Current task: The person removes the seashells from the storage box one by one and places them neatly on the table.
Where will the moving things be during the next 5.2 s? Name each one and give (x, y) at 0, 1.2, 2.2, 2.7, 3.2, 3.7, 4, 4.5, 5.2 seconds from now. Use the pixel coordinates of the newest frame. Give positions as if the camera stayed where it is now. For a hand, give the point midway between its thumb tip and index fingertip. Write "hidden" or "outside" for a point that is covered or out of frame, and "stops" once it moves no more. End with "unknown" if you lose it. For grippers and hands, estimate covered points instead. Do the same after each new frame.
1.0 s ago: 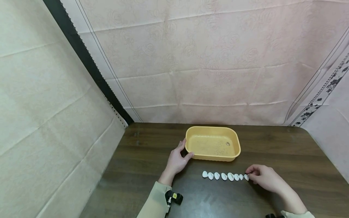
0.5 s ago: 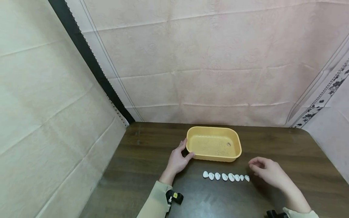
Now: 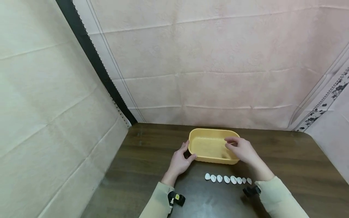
tiny seashell: hidden hidden hidden hidden hidden (214, 143) (218, 142) (229, 144) (249, 161)
right hand: (225, 143) (216, 144) (217, 147) (215, 148) (213, 145) (212, 144) (216, 143) (227, 145) (248, 162)

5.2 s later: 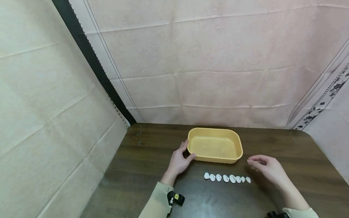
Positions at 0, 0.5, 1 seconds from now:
tiny seashell: (248, 160) (253, 177) hidden
right hand: (247, 161) (251, 176) unknown

